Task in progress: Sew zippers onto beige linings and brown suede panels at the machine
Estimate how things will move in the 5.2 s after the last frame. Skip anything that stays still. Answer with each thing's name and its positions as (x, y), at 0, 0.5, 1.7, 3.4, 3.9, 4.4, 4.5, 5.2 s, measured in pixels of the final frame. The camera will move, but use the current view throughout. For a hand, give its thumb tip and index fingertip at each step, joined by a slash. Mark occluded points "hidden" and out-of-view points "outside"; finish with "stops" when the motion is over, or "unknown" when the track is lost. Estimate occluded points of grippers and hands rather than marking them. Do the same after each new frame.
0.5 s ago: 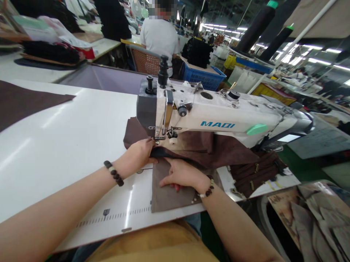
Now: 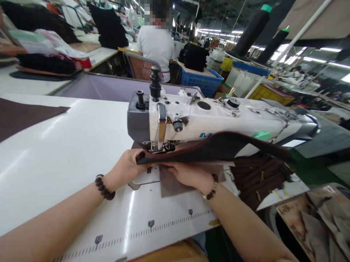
brown suede panel with zipper and lining: (200, 151) (193, 167) (181, 167) (178, 165) (179, 165) (178, 165) (178, 165) (173, 165)
left hand: (152, 161)/(152, 162) (156, 168)/(155, 173) (157, 182)/(154, 162) (156, 178)/(155, 159) stops

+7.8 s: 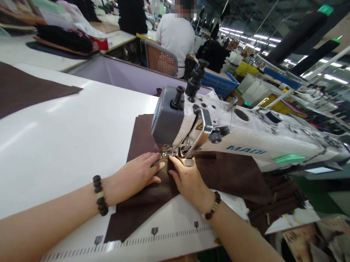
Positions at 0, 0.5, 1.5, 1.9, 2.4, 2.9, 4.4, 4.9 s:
brown suede panel with zipper and lining: (185, 169) (185, 169) (186, 169) (186, 167) (187, 166) (192, 177) (167, 199) (167, 212)
right hand: (172, 170)/(167, 157) (171, 171)/(167, 157) (171, 170)/(167, 157) (171, 168)/(168, 157) (171, 166)/(168, 157) (184, 180)/(183, 171) (172, 179)/(167, 163) (174, 173)/(163, 177)

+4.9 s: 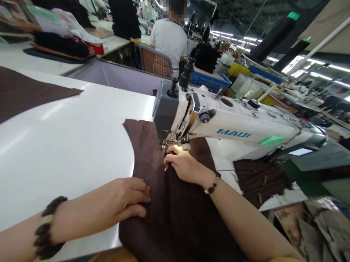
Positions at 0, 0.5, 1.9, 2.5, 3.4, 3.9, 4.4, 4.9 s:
brown suede panel with zipper and lining: (168, 195) (170, 195) (172, 191) (170, 197) (169, 193) (168, 189) (169, 189) (169, 184)
right hand: (173, 161)/(164, 166) outside/(167, 206) outside/(162, 236) (165, 184)/(163, 170) (163, 172)/(165, 157) (164, 166)/(165, 153) (170, 173)/(165, 163) (168, 171)/(166, 157)

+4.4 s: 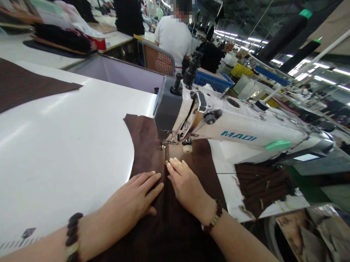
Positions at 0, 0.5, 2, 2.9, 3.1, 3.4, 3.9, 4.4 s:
brown suede panel with zipper and lining: (168, 191) (168, 186) (166, 177) (166, 161) (166, 159) (166, 153) stops
left hand: (153, 208)/(161, 185) (156, 211)/(162, 189) (159, 202)/(164, 187) (161, 176)/(165, 170) (161, 174)/(166, 168) (161, 169)/(165, 162) (162, 166)/(165, 157) (163, 165)/(164, 157)
right hand: (170, 175)/(164, 164) (167, 173)/(166, 158) (170, 175)/(167, 159) (172, 163)/(165, 152) (172, 161)/(166, 151) (171, 155)/(165, 150) (174, 153)/(168, 157) (174, 153)/(167, 156)

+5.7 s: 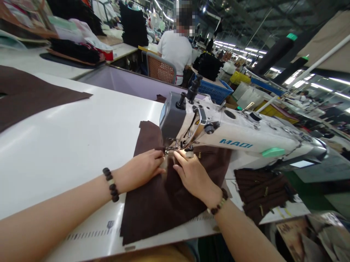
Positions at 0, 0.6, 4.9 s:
left hand: (165, 171)/(162, 165) (163, 176)/(165, 156) unknown
right hand: (174, 166)/(172, 156) (168, 169)/(170, 155) outside

